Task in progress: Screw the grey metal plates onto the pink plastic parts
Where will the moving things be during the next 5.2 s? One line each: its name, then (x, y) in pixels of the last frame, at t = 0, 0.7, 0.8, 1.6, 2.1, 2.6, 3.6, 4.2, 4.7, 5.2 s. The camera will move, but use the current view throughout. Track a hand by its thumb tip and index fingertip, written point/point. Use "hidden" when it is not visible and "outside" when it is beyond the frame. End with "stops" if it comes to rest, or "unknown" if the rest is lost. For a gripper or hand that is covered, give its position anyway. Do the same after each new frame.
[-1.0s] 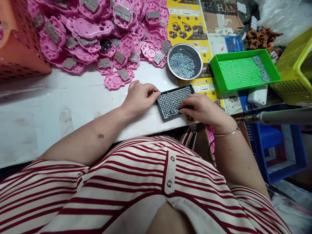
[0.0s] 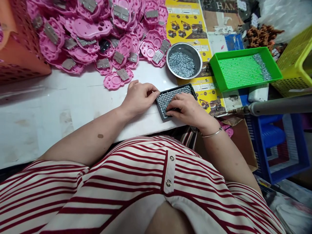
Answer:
right hand: (166, 112)/(167, 110) (164, 111)/(166, 108) (162, 115)/(163, 111) (171, 111)/(170, 111) (180, 109)/(179, 109) (181, 109)/(179, 110) (167, 111)/(166, 110) (170, 111)/(169, 111) (172, 110)/(170, 111) (178, 110)/(176, 111)

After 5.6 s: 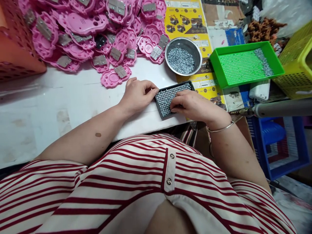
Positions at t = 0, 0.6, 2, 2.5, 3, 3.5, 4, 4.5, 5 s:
right hand: (173, 108)/(171, 110) (173, 107)/(171, 108) (171, 109)/(170, 110) (169, 109)/(169, 108) (166, 110)/(165, 110) stops

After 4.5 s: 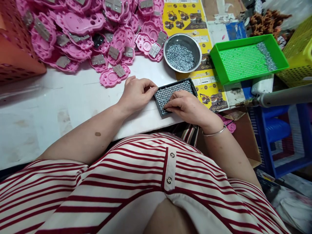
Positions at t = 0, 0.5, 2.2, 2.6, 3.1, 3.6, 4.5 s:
black perforated screw tray: (175, 98) (175, 98) (192, 104) (196, 101) (199, 101) (197, 99) (199, 98)
left hand: (156, 87)/(157, 90) (157, 87)/(157, 90) (174, 118)/(176, 55) (178, 118)/(179, 66) (178, 117)/(181, 78) (178, 117)/(184, 82) (178, 118)/(182, 83)
right hand: (167, 108)/(164, 110) (165, 107)/(163, 108) (231, 83)/(199, 79) (232, 80)/(201, 77) (211, 90)/(198, 84) (202, 94)/(197, 85) (198, 95)/(193, 89)

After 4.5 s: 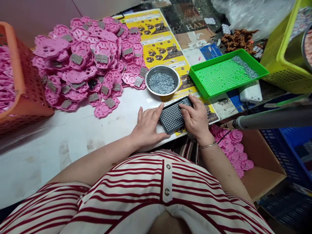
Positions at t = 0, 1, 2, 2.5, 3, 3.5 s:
right hand: (182, 110)/(178, 104) (178, 112)/(177, 102) (180, 112)/(177, 104) (179, 112)/(176, 105) (181, 112)/(179, 103) (168, 117)/(169, 108)

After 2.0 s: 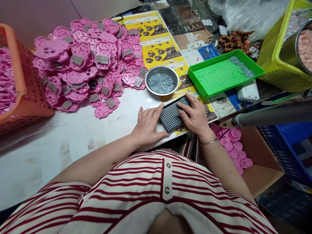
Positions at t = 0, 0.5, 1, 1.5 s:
right hand: (179, 111)/(177, 103) (179, 112)/(176, 105) (180, 111)/(179, 102) (168, 116)/(169, 107)

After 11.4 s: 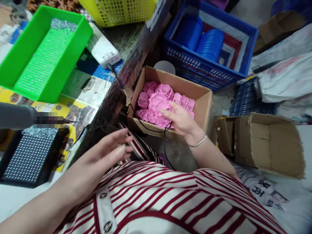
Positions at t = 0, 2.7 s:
pink plastic part: (159, 104) (135, 133)
left hand: (120, 150)/(121, 134) (134, 124)/(139, 128)
right hand: (159, 108)/(158, 106) (185, 97)/(188, 98)

